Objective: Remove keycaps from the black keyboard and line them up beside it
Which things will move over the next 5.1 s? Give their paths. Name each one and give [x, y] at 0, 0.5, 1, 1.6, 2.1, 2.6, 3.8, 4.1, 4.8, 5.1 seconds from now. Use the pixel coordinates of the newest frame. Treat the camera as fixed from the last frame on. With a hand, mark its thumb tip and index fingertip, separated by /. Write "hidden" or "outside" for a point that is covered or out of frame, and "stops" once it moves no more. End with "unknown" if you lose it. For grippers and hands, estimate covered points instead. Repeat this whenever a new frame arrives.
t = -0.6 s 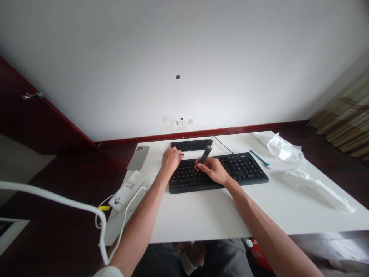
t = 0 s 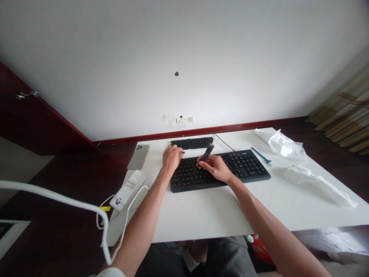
black keycap puller: [207, 153] [207, 153] [207, 152] [212, 149] [216, 147] [228, 167] [218, 163] [228, 178] [231, 172] [225, 166]
left hand: [181, 153]/[183, 152] [182, 152]/[182, 152] [181, 152]/[181, 151] [184, 151]/[184, 151] [210, 183]/[209, 174] [210, 182]/[209, 179] stops
right hand: [199, 162]/[198, 162] [200, 162]/[198, 162] [200, 162]/[199, 162] [204, 155]/[204, 156] [207, 152]/[208, 153] [222, 167]/[221, 165] [211, 171]/[213, 174] [215, 180]/[216, 178] [217, 175]/[218, 177] [214, 172]/[214, 175]

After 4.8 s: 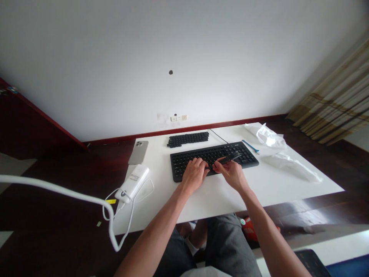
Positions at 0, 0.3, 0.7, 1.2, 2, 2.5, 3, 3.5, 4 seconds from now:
black keycap puller: [227, 159] [221, 155] [222, 160] [229, 174] [217, 154] [220, 168] [225, 178] [222, 180] [223, 184]
right hand: [215, 163]/[215, 165] [212, 161]/[212, 164] [212, 165]/[212, 166] [215, 172]/[215, 169] [208, 162]/[210, 165] [211, 170]/[210, 169] [214, 175]/[213, 170] [214, 177]/[212, 171] [214, 180]/[213, 174]

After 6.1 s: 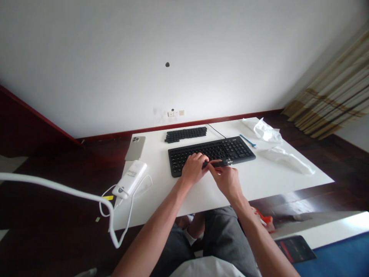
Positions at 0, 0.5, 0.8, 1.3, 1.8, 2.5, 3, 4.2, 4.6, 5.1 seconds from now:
black keycap puller: [220, 163] [221, 173] [235, 163] [219, 139] [222, 136] [222, 136] [223, 137] [215, 150] stops
left hand: [210, 166]/[208, 162] [206, 166]/[206, 161] [204, 166]/[203, 164] [204, 165]/[202, 165] [203, 168]/[203, 164] [199, 165]/[202, 165] [200, 166]/[203, 165] [190, 149]/[191, 147] stops
right hand: [209, 165]/[208, 164] [212, 169]/[211, 165] [221, 159]/[221, 155] [210, 139]/[210, 138] [212, 138]/[211, 139] [212, 138]/[211, 139] [212, 139]/[210, 140] [206, 164]/[202, 163] [208, 164]/[205, 166] [207, 164]/[203, 167]

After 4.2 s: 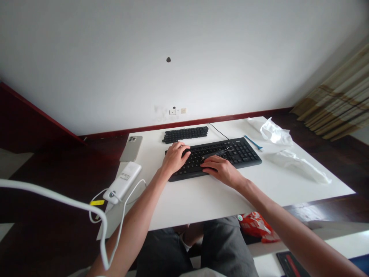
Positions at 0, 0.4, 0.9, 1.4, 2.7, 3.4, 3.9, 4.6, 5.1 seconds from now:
black spacebar keycap: [196, 171] [196, 171] [196, 171] [196, 171] [193, 171] [192, 170] [193, 171] [195, 169] [206, 147]
right hand: [205, 169]/[200, 168] [208, 169]/[204, 171] [207, 169]/[203, 172] [208, 168]/[201, 167] [198, 170]/[196, 170] [197, 171]/[193, 169] [195, 172]/[191, 170] [195, 171]/[192, 170] [199, 149]/[198, 147]

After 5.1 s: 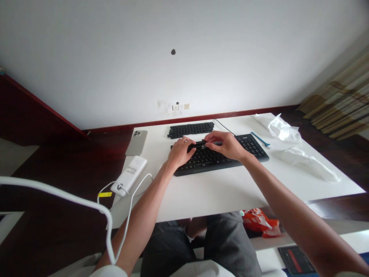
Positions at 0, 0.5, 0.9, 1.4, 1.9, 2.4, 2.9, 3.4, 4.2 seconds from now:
black keycap puller: [199, 144] [199, 144] [199, 144] [199, 144] [199, 144] [215, 141] [219, 131] [218, 138] [222, 142]
black spacebar keycap: [214, 142] [214, 137] [214, 138] [214, 138] [212, 137] [197, 139] [192, 139] [193, 140] [194, 141]
left hand: [195, 149]/[196, 144] [199, 165]/[201, 147] [199, 163]/[201, 148] [197, 164]/[201, 148] [199, 150]/[203, 143] [194, 142]/[198, 138] stops
right hand: [207, 144]/[206, 142] [213, 139]/[212, 136] [212, 140]/[210, 136] [212, 140]/[208, 136] [212, 138]/[211, 136] [216, 142]/[209, 138] [217, 136]/[216, 130] [214, 138]/[211, 131] [213, 137]/[220, 148]

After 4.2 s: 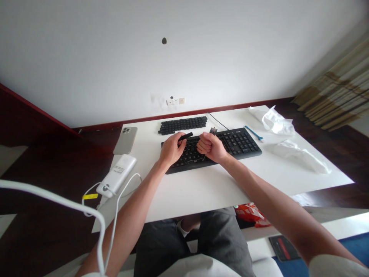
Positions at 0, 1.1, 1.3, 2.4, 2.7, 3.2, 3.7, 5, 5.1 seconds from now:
black keycap puller: [210, 138] [208, 140] [206, 143] [202, 143] [198, 142] stops
black spacebar keycap: [185, 137] [186, 138] [186, 137] [176, 133] [185, 138] [185, 140] [189, 132] [182, 133] [182, 132]
left hand: [185, 140]/[187, 138] [185, 140]/[188, 138] [185, 140]/[187, 137] [178, 133]/[177, 132] [184, 138]/[185, 137] [187, 142]/[189, 137] [155, 128]/[158, 130] stops
right hand: [203, 132]/[211, 144] [196, 139]/[208, 149] [194, 142]/[205, 153] [198, 146]/[195, 143] [196, 140]/[193, 135] [192, 143]/[190, 142] [192, 133]/[190, 133] [188, 130]/[186, 134] [188, 130]/[186, 134]

